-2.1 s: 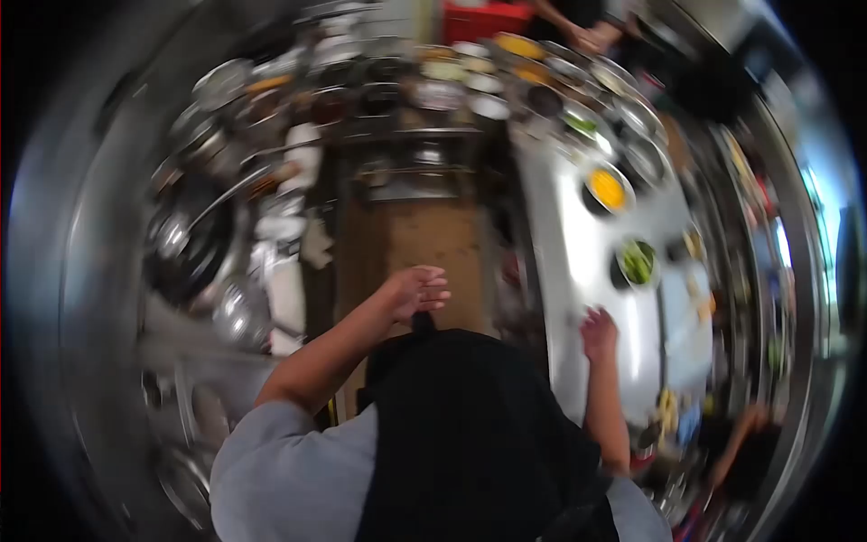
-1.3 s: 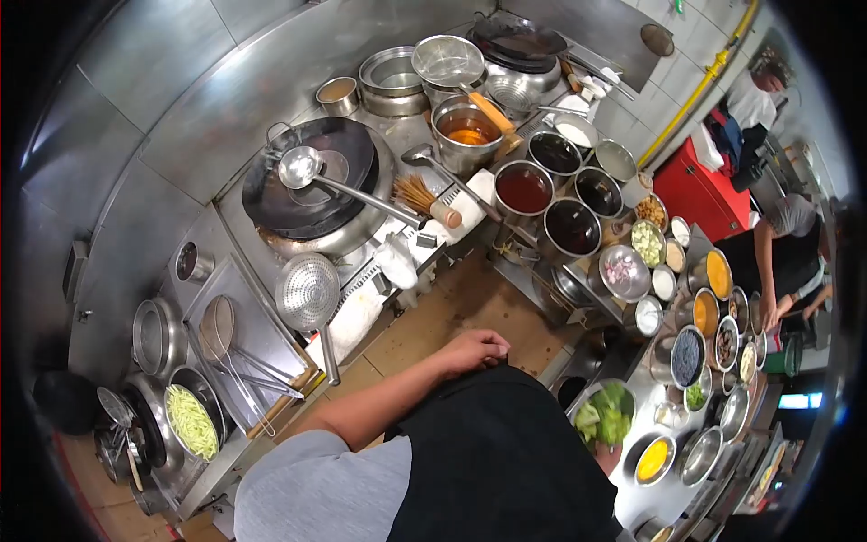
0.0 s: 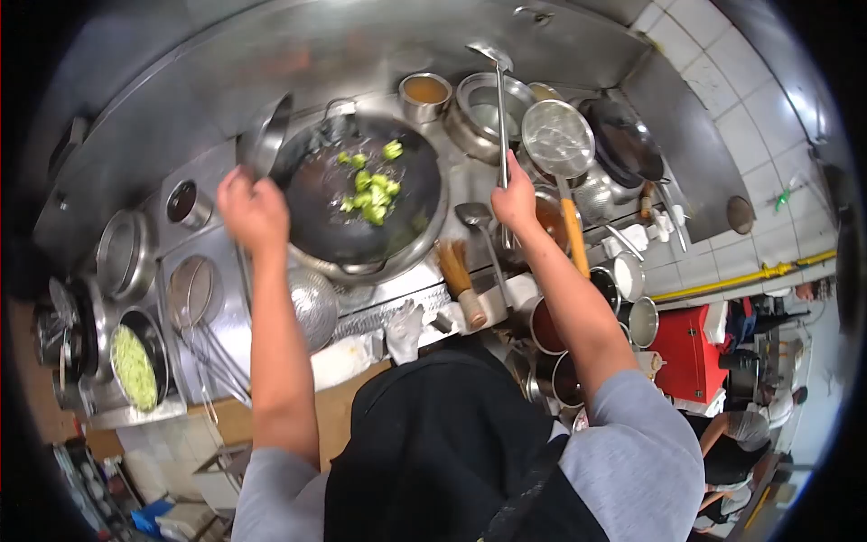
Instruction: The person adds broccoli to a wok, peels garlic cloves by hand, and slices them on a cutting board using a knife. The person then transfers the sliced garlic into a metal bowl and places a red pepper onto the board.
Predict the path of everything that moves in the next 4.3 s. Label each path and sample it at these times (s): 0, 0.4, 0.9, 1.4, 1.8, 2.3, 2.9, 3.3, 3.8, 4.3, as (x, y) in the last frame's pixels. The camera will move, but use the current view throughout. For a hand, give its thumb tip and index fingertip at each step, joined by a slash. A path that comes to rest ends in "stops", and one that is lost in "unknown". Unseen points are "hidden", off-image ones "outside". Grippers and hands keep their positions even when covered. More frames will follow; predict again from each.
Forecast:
small steel bowl: (270, 138) (267, 252) (297, 265) (288, 289) (271, 304) (264, 291) (292, 430) (348, 539) outside outside
long steel ladle: (503, 129) (514, 126) (486, 181) (521, 106) (526, 119) (465, 188) (484, 222) (490, 259) stops
left hand: (259, 181)/(253, 176) (249, 294)/(245, 307) (287, 299)/(281, 311) (273, 333)/(271, 346) (265, 347)/(265, 360) (265, 326)/(264, 338) (306, 442)/(311, 450) (365, 525)/(372, 529) outside outside
right hand: (501, 188)/(511, 151) (534, 135)/(538, 135) (553, 212)/(526, 196) (525, 140)/(524, 124) (563, 129)/(561, 131) (530, 220)/(502, 205) (493, 290)/(496, 256) (377, 405)/(353, 398) outside outside

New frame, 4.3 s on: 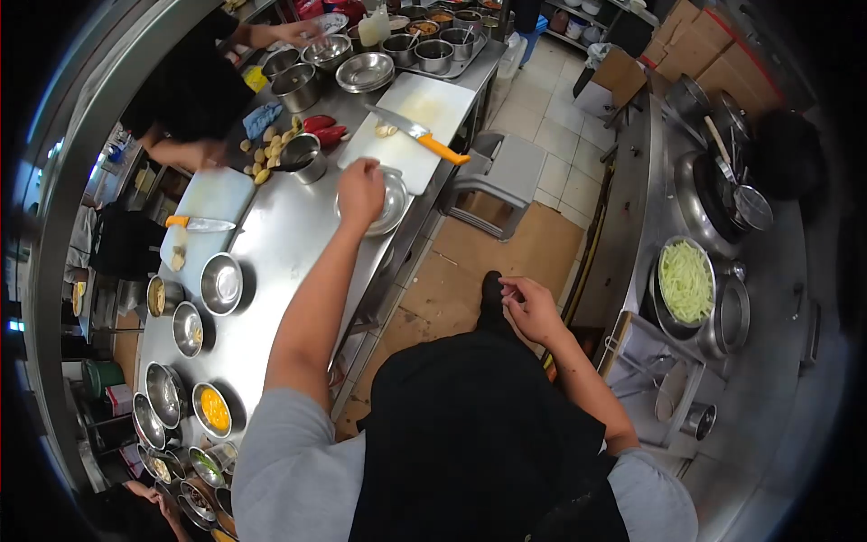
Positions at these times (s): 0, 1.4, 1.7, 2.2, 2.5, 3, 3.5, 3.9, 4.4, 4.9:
orange-handled chef's knife: (417, 134) (420, 113) (423, 101) (426, 107) stops
garlic clove: hidden hidden hidden hidden (457, 238) (497, 362) (520, 361) (488, 314) (500, 352) (506, 380)
left hand: (376, 171)/(372, 165) (361, 132)/(357, 132) (343, 140)/(342, 137) (362, 111)/(355, 119) (454, 233)/(450, 237) (501, 363)/(496, 363) (526, 357)/(520, 367) (488, 316)/(478, 319) (496, 346)/(488, 353) (505, 377)/(489, 384)
right hand: (509, 301)/(504, 281) (463, 128)/(451, 113) (464, 113)/(451, 98) outside outside (820, 229)/(807, 212) (513, 343)/(510, 343) (481, 307)/(479, 298) (430, 234)/(426, 233) (404, 187)/(399, 188)

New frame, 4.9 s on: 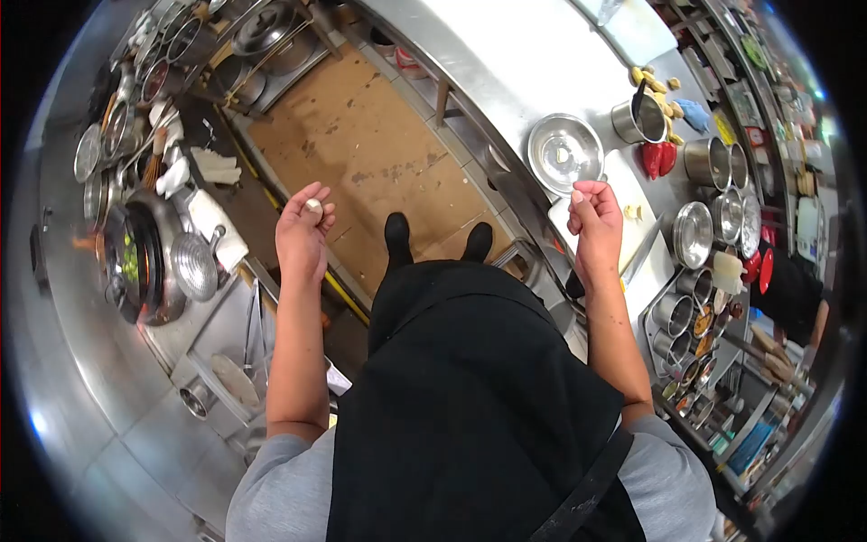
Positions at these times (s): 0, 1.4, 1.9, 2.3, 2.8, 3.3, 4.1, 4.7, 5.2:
garlic clove: (313, 206) (508, 181) (581, 215) (602, 242) (595, 239) (589, 225) (607, 197) (607, 195) (589, 194)
left hand: (317, 205)/(318, 186) (497, 176)/(498, 164) (581, 201)/(584, 197) (603, 231)/(604, 226) (598, 224)/(598, 221) (592, 214)/(589, 210) (600, 197)/(612, 186) (602, 196)/(614, 176) (583, 200)/(598, 183)
right hand: (576, 192)/(577, 187) (522, 204)/(527, 187) (595, 231)/(593, 227) (613, 259)/(615, 257) (607, 254)/(609, 253) (600, 235)/(607, 238) (611, 219)/(612, 223) (635, 245)/(636, 253) (621, 227)/(611, 231)

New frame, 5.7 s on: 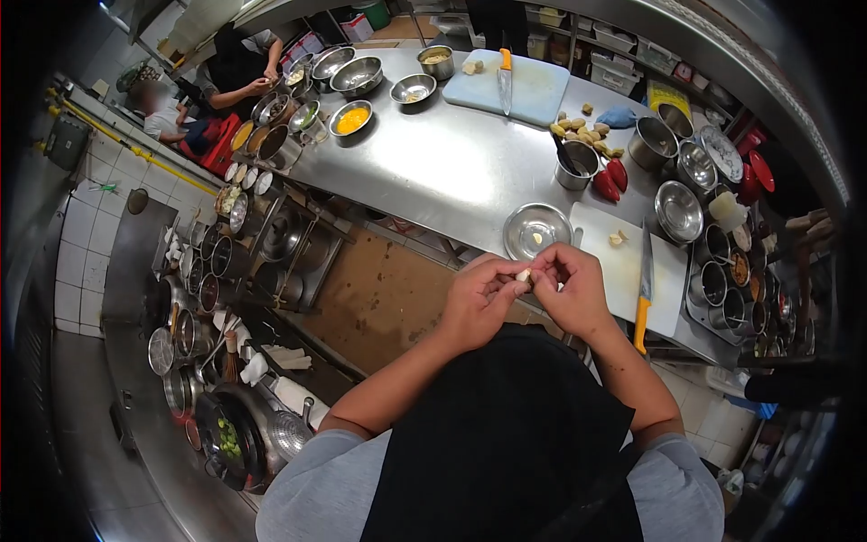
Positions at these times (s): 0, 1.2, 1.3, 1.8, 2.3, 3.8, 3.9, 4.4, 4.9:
garlic clove: (523, 275) (527, 264) (515, 251) (534, 257) (544, 268) (548, 273) (551, 270) (564, 280) (572, 265)
left hand: (521, 283)/(527, 266) (514, 257)/(524, 250) (506, 248)/(517, 241) (522, 260)/(524, 243) (535, 272)/(539, 257) (541, 267)/(543, 255) (547, 274)/(548, 256) (549, 283)/(560, 267) (561, 271)/(568, 253)
right hand: (536, 271)/(538, 271) (545, 275)/(552, 273) (552, 275)/(559, 272) (544, 277)/(544, 272) (547, 277)/(550, 278) (555, 283)/(558, 280) (556, 283)/(562, 281) (573, 284)/(575, 282) (600, 280)/(607, 276)

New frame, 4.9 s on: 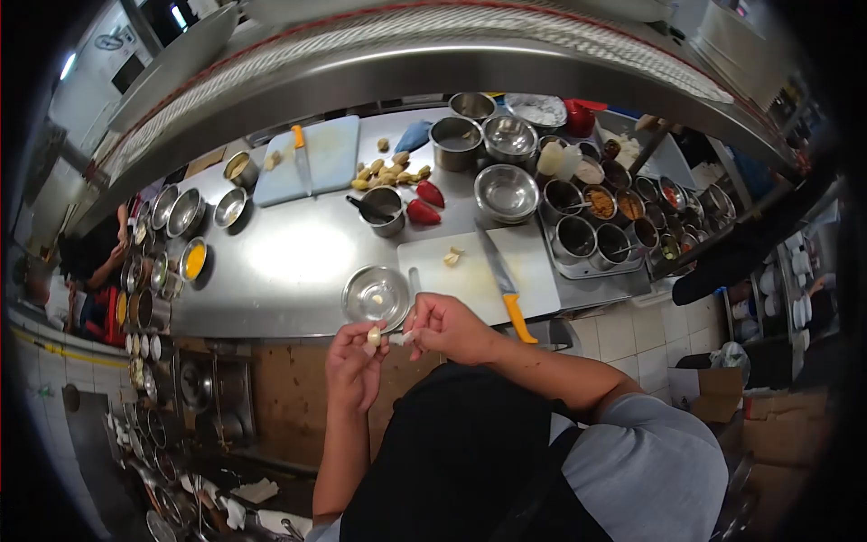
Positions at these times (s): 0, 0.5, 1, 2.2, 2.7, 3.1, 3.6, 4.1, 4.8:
garlic clove: (374, 336) (399, 338) (392, 387) (368, 300) stops
garlic clove: hidden hidden hidden (459, 268) (412, 309) (413, 314) (393, 298) (378, 312) (384, 330)
left hand: (370, 344)/(369, 325) (403, 347)/(388, 332) (394, 392)/(379, 381) (402, 346)/(399, 335) (402, 316)/(402, 303) (408, 309)/(406, 309) (393, 297)/(389, 291) (373, 314)/(376, 300) (387, 341)/(385, 323)
right hand: (412, 332)/(417, 325) (415, 333)/(413, 329) (479, 119)/(483, 115) (461, 274)/(461, 265) (408, 319)/(418, 306) (414, 316)/(418, 309) (451, 275)/(464, 265) (389, 319)/(394, 308) (398, 332)/(397, 330)

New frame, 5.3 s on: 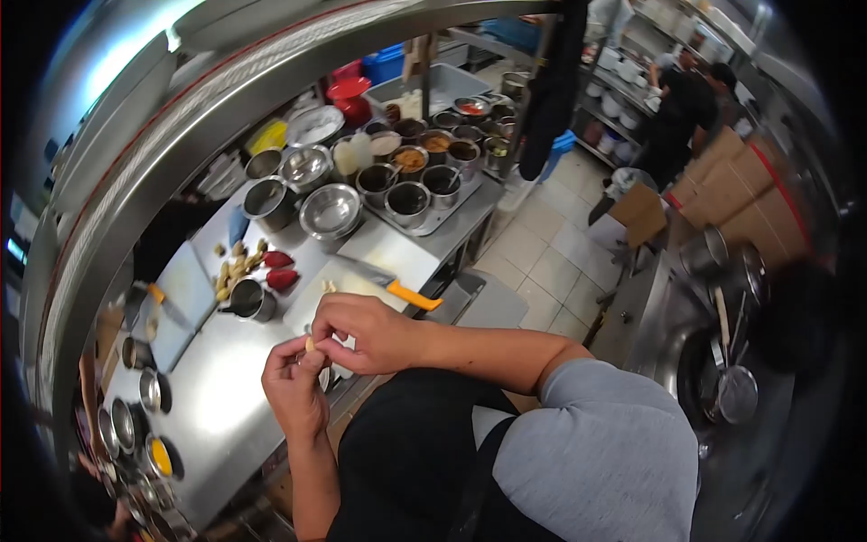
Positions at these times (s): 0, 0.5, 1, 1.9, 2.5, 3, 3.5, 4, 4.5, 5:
garlic clove: (310, 344) (354, 308) (392, 306) (340, 328) (342, 338) (357, 336) (363, 335) (347, 334) (321, 347) (305, 353)
left hand: (313, 352)/(305, 340) (345, 309)/(348, 295) (386, 311)/(382, 294) (331, 328)/(338, 315) (341, 340)/(342, 328) (362, 344)/(361, 328) (367, 341)/(365, 324) (340, 338)/(347, 320) (320, 354)/(317, 336) (311, 356)/(300, 343)
right hand: (324, 348)/(325, 339) (403, 350)/(406, 341) (413, 313)/(414, 304) (344, 318)/(345, 314) (355, 334)/(351, 327) (373, 335)/(371, 328) (380, 322)/(376, 319) (373, 317)/(368, 314) (329, 347)/(338, 341) (312, 353)/(320, 348)

